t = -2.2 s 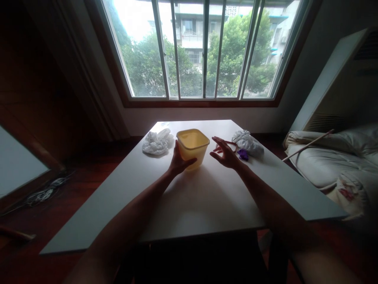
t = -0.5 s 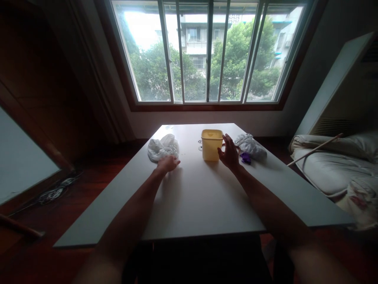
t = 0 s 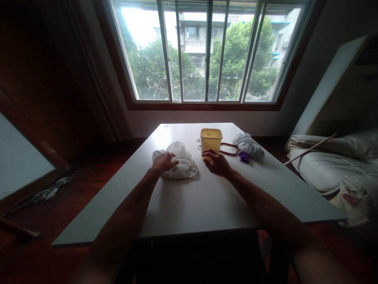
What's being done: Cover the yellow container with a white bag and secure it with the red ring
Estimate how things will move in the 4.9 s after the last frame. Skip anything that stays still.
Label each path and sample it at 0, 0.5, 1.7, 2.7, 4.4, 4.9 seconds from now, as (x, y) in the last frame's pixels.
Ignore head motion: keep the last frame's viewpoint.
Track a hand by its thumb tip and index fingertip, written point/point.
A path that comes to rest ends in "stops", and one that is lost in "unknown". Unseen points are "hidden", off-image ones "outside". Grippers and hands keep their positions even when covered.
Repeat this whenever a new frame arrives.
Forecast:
white plastic bag: (177, 162) (192, 169) (198, 159) (197, 167) (231, 151) (234, 152)
left hand: (179, 161)/(176, 157) (192, 170)/(197, 166) (168, 142)/(164, 149) (184, 160)/(183, 160) (199, 154)/(194, 142) unknown
right hand: (206, 160)/(202, 156) (202, 171)/(197, 165) (232, 148)/(228, 143) (225, 158)/(218, 148) (238, 139)/(235, 142) (238, 142)/(237, 143)

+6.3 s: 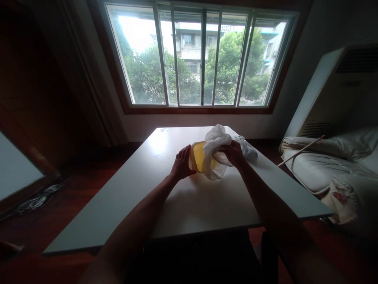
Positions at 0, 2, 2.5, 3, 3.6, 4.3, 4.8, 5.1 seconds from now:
yellow plastic container: (201, 158) (213, 163) (214, 162) (206, 156) (198, 158) (202, 159) stops
white plastic bag: (216, 150) hidden hidden (212, 165) (206, 152) (210, 154) (203, 154) (203, 154)
left hand: (197, 170)/(189, 145) (202, 171)/(206, 151) (203, 172)/(207, 151) (201, 169)/(196, 145) (200, 167)/(184, 143) (202, 159)/(208, 154) (186, 153)/(182, 160) (187, 151)/(183, 162)

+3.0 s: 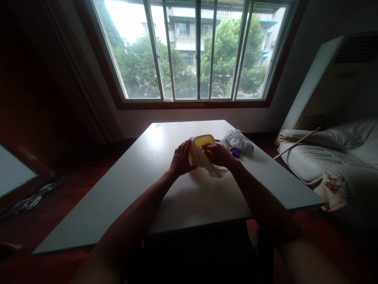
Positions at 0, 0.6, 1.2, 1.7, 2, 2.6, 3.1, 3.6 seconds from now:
yellow plastic container: (201, 151) (194, 153) (197, 154) stops
white plastic bag: (208, 160) (202, 147) (205, 149) (198, 149) (199, 149) (200, 152) (197, 149) (199, 152)
left hand: (197, 165)/(191, 140) (195, 163)/(178, 139) (197, 154)/(203, 149) (179, 149)/(176, 156) (181, 146)/(178, 158) (183, 146)/(184, 145) (177, 142)/(179, 136) (184, 150)/(185, 160)
right hand: (206, 152)/(204, 149) (215, 143)/(215, 142) (214, 141)/(209, 133) (219, 142)/(221, 134) (215, 149)/(215, 146) (214, 143)/(210, 139) (213, 141)/(207, 139) (212, 142)/(206, 145)

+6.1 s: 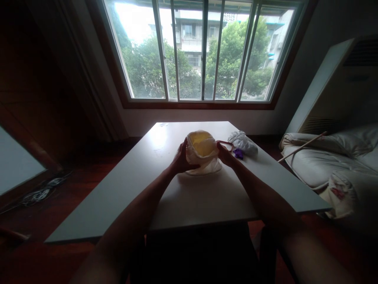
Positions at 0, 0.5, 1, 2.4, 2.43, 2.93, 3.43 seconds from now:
left hand: (199, 167)/(185, 137) (200, 167)/(189, 137) (199, 167)/(190, 138) (202, 168)/(197, 141) stops
right hand: (218, 141)/(206, 144) (221, 138)/(215, 141) (211, 146)/(207, 145) (205, 152)/(205, 158) (205, 152)/(205, 158) (205, 155)/(204, 158) (206, 157)/(205, 159)

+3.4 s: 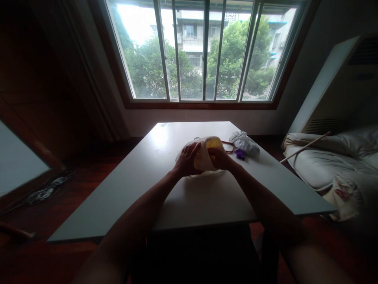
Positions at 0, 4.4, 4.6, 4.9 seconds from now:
left hand: (204, 169)/(199, 143) (206, 173)/(208, 148) (206, 171)/(202, 144) (204, 169)/(196, 141)

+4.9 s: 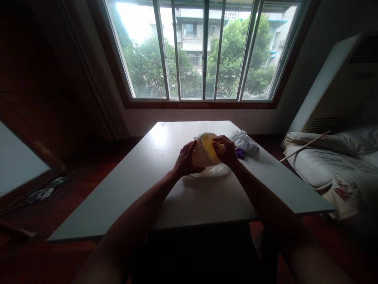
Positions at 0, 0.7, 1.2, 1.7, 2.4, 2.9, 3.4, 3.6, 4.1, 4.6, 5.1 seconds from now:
yellow plastic container: (206, 152) (203, 150) (201, 149) (200, 149) (193, 152) (194, 152) (195, 152) (195, 152) (202, 155) stops
red ring: hidden hidden hidden hidden (224, 145) (225, 146) (224, 146) (224, 134) (202, 136) (202, 140) (202, 140)
left hand: (203, 168)/(195, 141) (203, 167)/(192, 139) (201, 166)/(189, 138) (201, 166)/(188, 138) (196, 160)/(179, 138) (190, 159)/(174, 136) (188, 149)/(188, 141) (190, 150)/(187, 142) (196, 153)/(190, 139) (194, 149)/(196, 143) (195, 149)/(196, 145)
right hand: (214, 144)/(212, 142) (215, 144)/(213, 140) (212, 145)/(210, 142) (210, 148)/(209, 142) (227, 149)/(226, 148) (231, 151)/(231, 148) (227, 151)/(224, 150) (229, 141)/(225, 139) (215, 142)/(210, 140) (214, 144)/(210, 144) (214, 145)/(211, 145)

